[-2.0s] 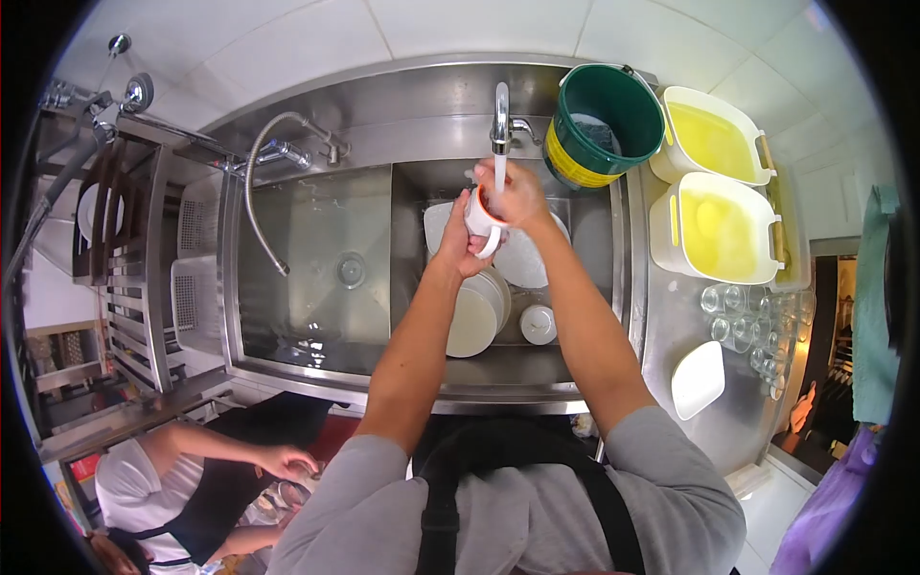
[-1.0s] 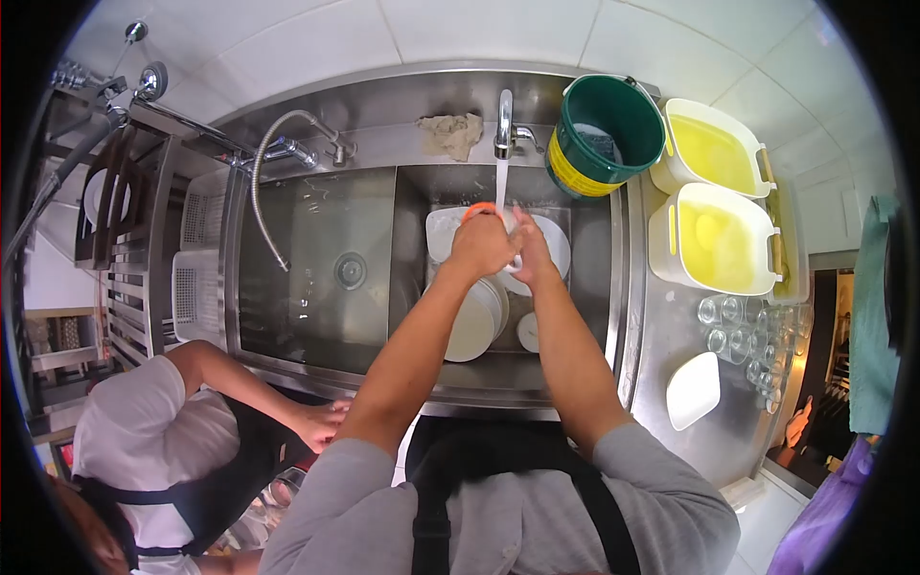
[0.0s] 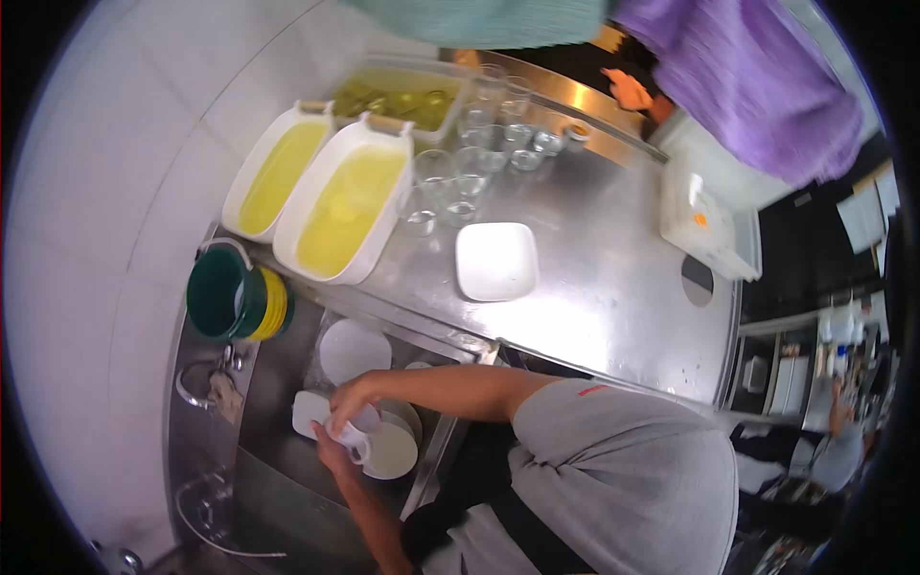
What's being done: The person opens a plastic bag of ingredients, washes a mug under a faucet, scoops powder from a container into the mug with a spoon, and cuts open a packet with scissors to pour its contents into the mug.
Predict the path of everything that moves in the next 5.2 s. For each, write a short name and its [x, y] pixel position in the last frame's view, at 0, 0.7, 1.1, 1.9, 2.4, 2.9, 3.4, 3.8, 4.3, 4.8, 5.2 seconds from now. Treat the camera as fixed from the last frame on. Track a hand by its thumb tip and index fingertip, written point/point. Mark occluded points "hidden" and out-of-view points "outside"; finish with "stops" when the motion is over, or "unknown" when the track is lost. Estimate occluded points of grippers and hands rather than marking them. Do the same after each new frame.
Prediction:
white mug with orange interior: [349, 436] [449, 434] [511, 449] [753, 422] [762, 443] [798, 441] [807, 462] [777, 498] [750, 548] outside outside
left hand: [309, 421]/[331, 418] [423, 442]/[435, 441] [535, 483]/[517, 456] [759, 402]/[760, 408] [772, 427]/[772, 431] [806, 429]/[803, 432] [811, 459]/[809, 458] [781, 500]/[781, 495] [755, 548]/[757, 543] outside outside
right hand: [339, 439]/[337, 423] [455, 469]/[451, 431] [616, 495]/[610, 459] [703, 483]/[698, 483] [687, 504]/[682, 505] [722, 509]/[713, 510] [720, 506]/[716, 503] [711, 509]/[709, 507] [692, 565]/[690, 561] [677, 547]/[677, 543] outside

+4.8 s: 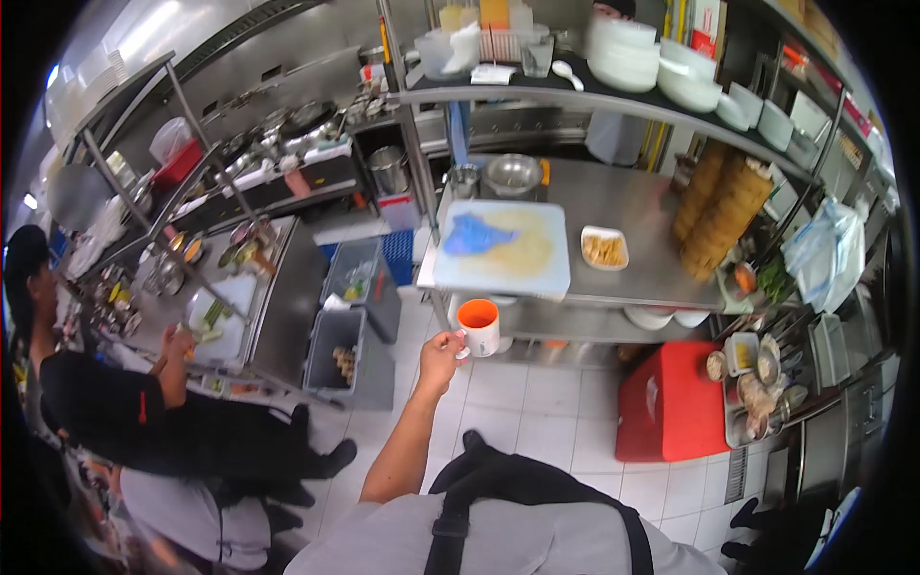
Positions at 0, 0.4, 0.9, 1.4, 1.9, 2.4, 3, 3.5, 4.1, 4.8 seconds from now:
white mug with orange interior: [479, 325] [485, 250] [494, 246] stops
clear plastic container of brown powder: [471, 345] [471, 345] [471, 345] [471, 345] [471, 345] [467, 350] [482, 381] [508, 391] [531, 387] [508, 389]
round beige container lid: hidden hidden hidden hidden hidden [454, 341] [470, 366] [493, 357] [519, 351] [485, 348]
left hand: [460, 333]/[463, 341] [465, 259]/[471, 265] [484, 252]/[483, 256] [478, 427]/[467, 435] [487, 464]/[461, 469] [476, 465]/[451, 470] [495, 474]/[475, 474] [476, 408]/[492, 407] [502, 402]/[505, 399] [475, 404]/[491, 395]
right hand: [584, 501]/[587, 509] [592, 441]/[595, 446] [537, 352]/[538, 356] [546, 410]/[546, 400] [483, 363]/[470, 344] [461, 354]/[458, 332] [482, 381]/[478, 354] [510, 379]/[498, 349] [527, 363]/[523, 341] [511, 374]/[488, 337]

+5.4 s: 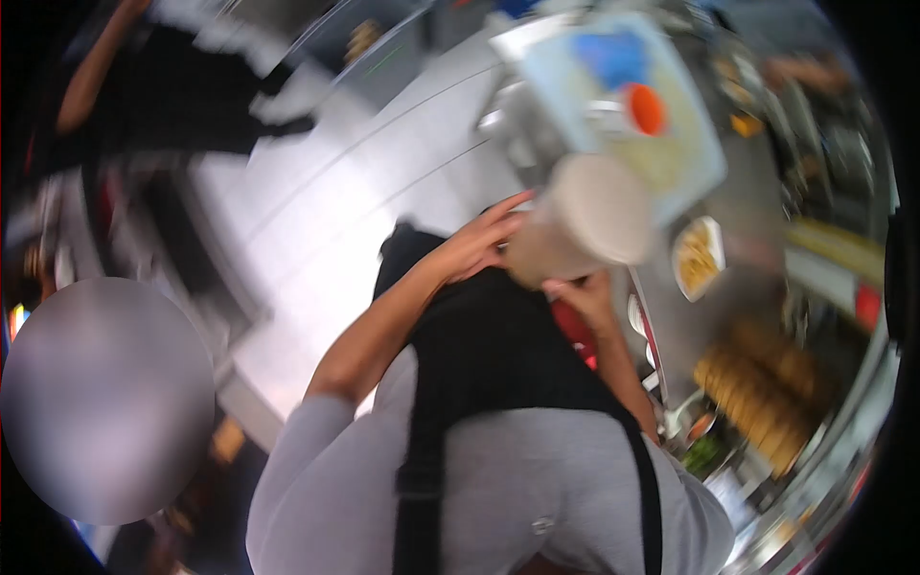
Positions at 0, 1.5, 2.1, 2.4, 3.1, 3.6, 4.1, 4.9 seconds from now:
clear plastic container of brown powder: [563, 234] [651, 360] [675, 410] [704, 435] [696, 378] [659, 370] [647, 353] [661, 370]
round beige container lid: [604, 208] [675, 305] [725, 385] [745, 446] [719, 404] [662, 374] [646, 345] [655, 348]
left hand: [519, 219]/[535, 205] [678, 344]/[681, 284] [683, 448]/[753, 384] [669, 503]/[782, 446] [677, 452]/[780, 409] [608, 411]/[738, 398] [604, 386]/[697, 364] [654, 393]/[697, 322]
right hand: [544, 285]/[563, 238] [627, 382]/[646, 331] [692, 384]/[667, 311] [718, 377]/[695, 306] [702, 336]/[677, 278] [677, 330]/[652, 290] [654, 335]/[636, 304] [657, 380]/[654, 338]

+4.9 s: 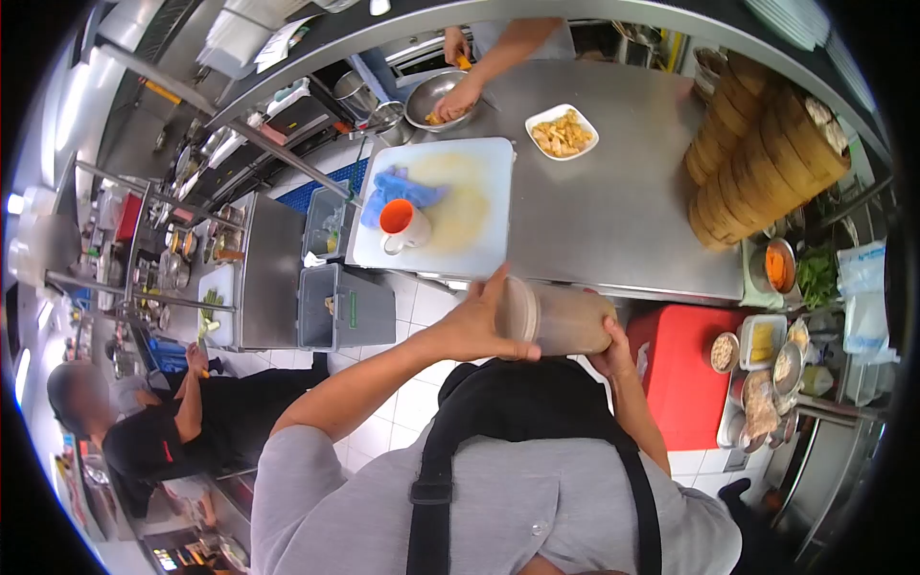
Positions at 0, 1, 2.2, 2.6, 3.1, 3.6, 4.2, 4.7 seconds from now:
clear plastic container of brown powder: [559, 319] [618, 288] [310, 301] [332, 300] [368, 297] [379, 299] [391, 290] [384, 298]
round beige container lid: [516, 318] [523, 245] stops
white soup spoon: [379, 6] [379, 6] [379, 6] outside [362, 293] [403, 281] [420, 246] [415, 208]
left hand: [529, 347]/[509, 268] [536, 234]/[541, 219] [345, 355]/[327, 303] [360, 358]/[328, 300] [388, 339]/[330, 287] [397, 343]/[346, 292] [408, 332]/[362, 288] [402, 337]/[359, 299]
right hand: [610, 319]/[587, 295] [670, 305]/[646, 281] [347, 8]/outside outside [335, 299]/[344, 291] [372, 273]/[387, 273] [399, 230]/[409, 235] [401, 208]/[408, 204]

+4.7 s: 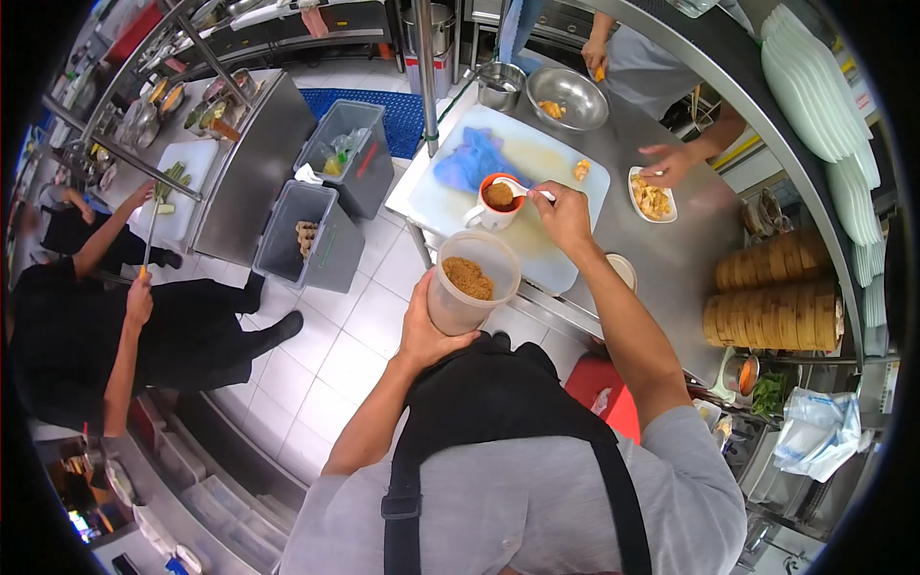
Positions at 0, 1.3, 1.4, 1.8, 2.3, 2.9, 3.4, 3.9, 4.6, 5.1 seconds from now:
clear plastic container of brown powder: [471, 282] [507, 290] [514, 294] [525, 286] [555, 273] [538, 304] [456, 341] [460, 344] [443, 285] [509, 271]
round beige container lid: [621, 272] [621, 272] [619, 273] [613, 278] [610, 263] [558, 281] [471, 326] [475, 337] [458, 282] hidden
white soup spoon: [513, 191] [500, 297] [525, 282] [525, 282] [525, 282] hidden hidden hidden hidden hidden
left hand: [477, 334]/[433, 269] [508, 346]/[475, 270] [513, 350]/[481, 274] [526, 340]/[501, 269] [555, 323]/[533, 252] [542, 343]/[514, 273] [458, 373]/[435, 318] [450, 364]/[439, 324] [440, 366]/[425, 354] [431, 319]/[423, 304]
right hand: [532, 194]/[536, 192] [534, 287]/[537, 275] [584, 259]/[587, 240] [601, 311]/[632, 259] [612, 305]/[596, 206] [553, 322]/[533, 255] [455, 352]/[465, 290] [455, 347]/[476, 309] [449, 300]/[460, 254] [509, 302]/[541, 282]

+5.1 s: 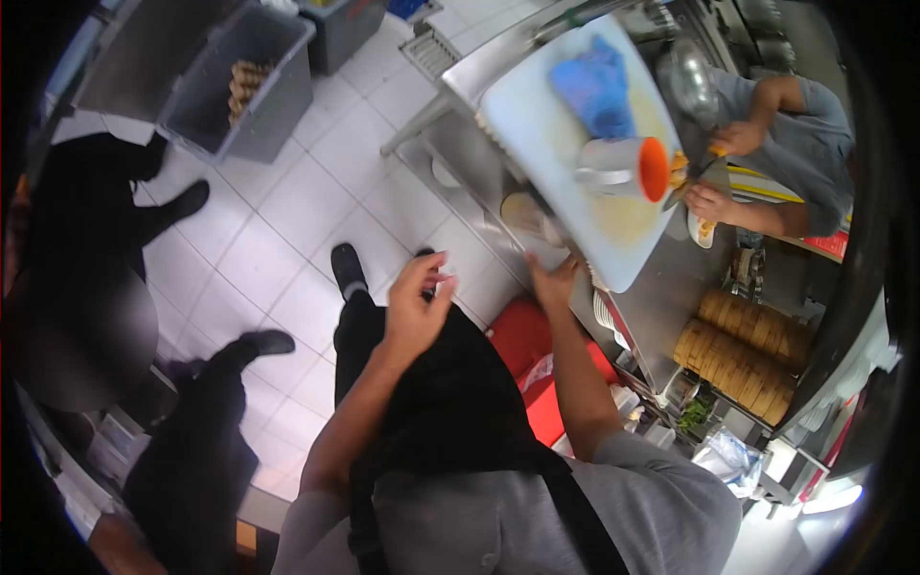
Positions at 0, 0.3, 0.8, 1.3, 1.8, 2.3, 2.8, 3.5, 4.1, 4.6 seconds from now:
white mug with orange interior: [627, 168] [636, 168] [442, 292] [172, 433] [143, 485] [149, 551] stops
left hand: [453, 282]/[444, 255] [623, 198]/[604, 182] [439, 354]/[423, 359] [191, 459]/[209, 448] [155, 501]/[168, 489] [156, 564]/[158, 550] [159, 557]/[165, 550] [154, 559]/[152, 551] [158, 563]/[160, 560] outside/[150, 567]
right hand: [523, 259]/[562, 245] [498, 323]/[510, 299] [474, 341]/[471, 340] [372, 397]/[380, 386] [223, 372]/[223, 364] [147, 434]/[160, 436] [134, 540]/[140, 537] [145, 553]/[144, 546] [154, 560]/[154, 557] unknown

